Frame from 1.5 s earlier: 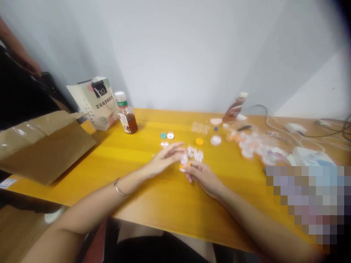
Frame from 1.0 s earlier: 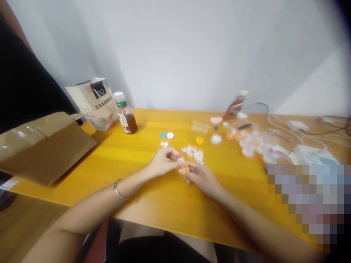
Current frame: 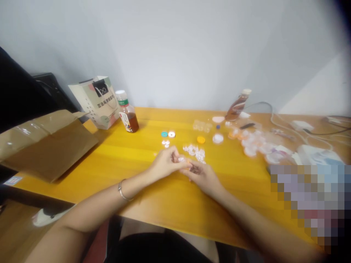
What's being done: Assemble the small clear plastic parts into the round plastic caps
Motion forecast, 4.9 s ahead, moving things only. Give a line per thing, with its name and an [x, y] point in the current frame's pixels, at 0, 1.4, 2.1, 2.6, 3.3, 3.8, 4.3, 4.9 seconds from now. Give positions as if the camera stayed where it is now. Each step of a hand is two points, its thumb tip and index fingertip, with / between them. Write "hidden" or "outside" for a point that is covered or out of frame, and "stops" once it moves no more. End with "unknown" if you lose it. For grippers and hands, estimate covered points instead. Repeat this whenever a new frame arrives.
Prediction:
orange round cap with clear gears: [185, 164] [185, 168] [186, 169] [183, 168] [183, 169] [183, 169] [183, 169] [183, 173]
left hand: [189, 165]/[179, 162] [184, 159]/[193, 155] [185, 163]/[189, 163] [181, 165]/[187, 161] [181, 172]/[187, 163] [183, 171]/[186, 165] [182, 171]/[187, 164] [180, 171]/[192, 167]
right hand: [182, 171]/[183, 171] [188, 169]/[189, 177] [188, 173]/[185, 177] [183, 173]/[183, 176] [181, 175]/[180, 176] [181, 175]/[179, 173] [181, 176]/[179, 172] [185, 177]/[184, 181]

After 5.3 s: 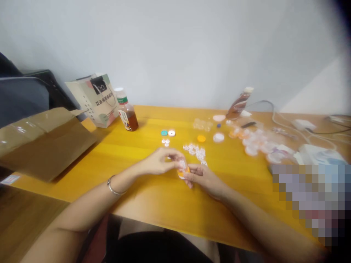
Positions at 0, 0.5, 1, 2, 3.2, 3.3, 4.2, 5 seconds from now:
orange round cap with clear gears: [184, 169] [184, 171] [185, 166] [187, 168] [186, 167] [186, 168] [186, 166] [187, 162]
left hand: [183, 166]/[186, 164] [183, 166]/[188, 163] [188, 165]/[186, 162] [186, 165]/[193, 154] [181, 160]/[185, 150] [181, 160]/[187, 150] [185, 165]/[185, 157] [189, 167]/[189, 164]
right hand: [184, 176]/[184, 179] [188, 174]/[186, 180] [184, 173]/[184, 175] [190, 171]/[188, 177] [186, 172]/[183, 174] [186, 172]/[183, 174] [185, 170]/[184, 173] [190, 166]/[186, 173]

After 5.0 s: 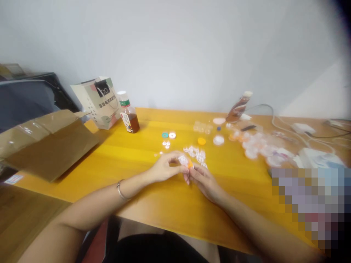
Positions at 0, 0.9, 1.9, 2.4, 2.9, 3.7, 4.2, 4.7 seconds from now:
orange round cap with clear gears: [186, 163] [184, 162] hidden [234, 140] stops
teal round cap: [165, 135] [165, 135] [165, 135] [165, 135] [165, 135] [165, 135] [160, 138] [176, 172]
left hand: [189, 169]/[189, 166] [187, 171]/[182, 160] [195, 197]/[192, 182] [193, 195]/[194, 182] [164, 143]/[167, 139] [174, 155]/[173, 155] [160, 140]/[160, 140] [176, 178]/[181, 170]
right hand: [190, 168]/[186, 175] [187, 168]/[182, 164] unknown

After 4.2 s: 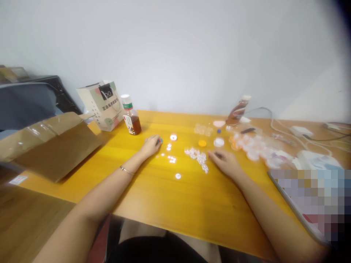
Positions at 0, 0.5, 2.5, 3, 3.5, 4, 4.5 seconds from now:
teal round cap: [161, 140] [178, 173] [179, 176] [179, 176] [179, 175] stops
left hand: [161, 142]/[161, 142] [178, 179]/[182, 172] [156, 156]/[157, 159] [157, 156]/[156, 158] [177, 172]/[176, 173] [178, 175]/[180, 175] [176, 175]/[182, 172]
right hand: [208, 153]/[215, 162] [208, 153]/[214, 162] [185, 173]/[184, 176] [186, 173]/[185, 171] [181, 179]/[179, 170] [181, 180]/[179, 170] [183, 176]/[180, 170]

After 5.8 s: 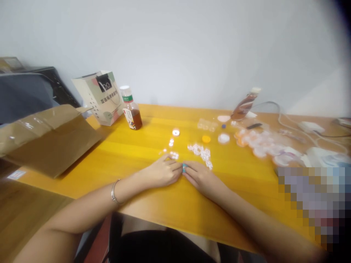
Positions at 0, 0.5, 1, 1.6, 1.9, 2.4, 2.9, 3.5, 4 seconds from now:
tiny white plastic part: [165, 150] [165, 150] [165, 150] [165, 150] hidden hidden hidden [187, 165] [186, 166]
left hand: [179, 173]/[180, 172] [182, 168]/[182, 169] [167, 147]/[168, 147] [165, 149]/[165, 151] [164, 148]/[165, 149] [181, 167]/[183, 165] [181, 166]/[186, 166] [169, 152]/[172, 152] [169, 155]/[171, 156]
right hand: [186, 173]/[181, 172] [185, 173]/[182, 171] [186, 169]/[188, 162] stops

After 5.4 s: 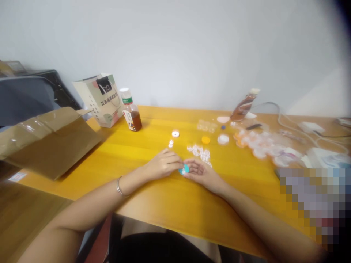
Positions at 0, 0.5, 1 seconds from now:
left hand: [178, 165]/[184, 166] [177, 172]/[184, 168] [177, 167]/[185, 162]

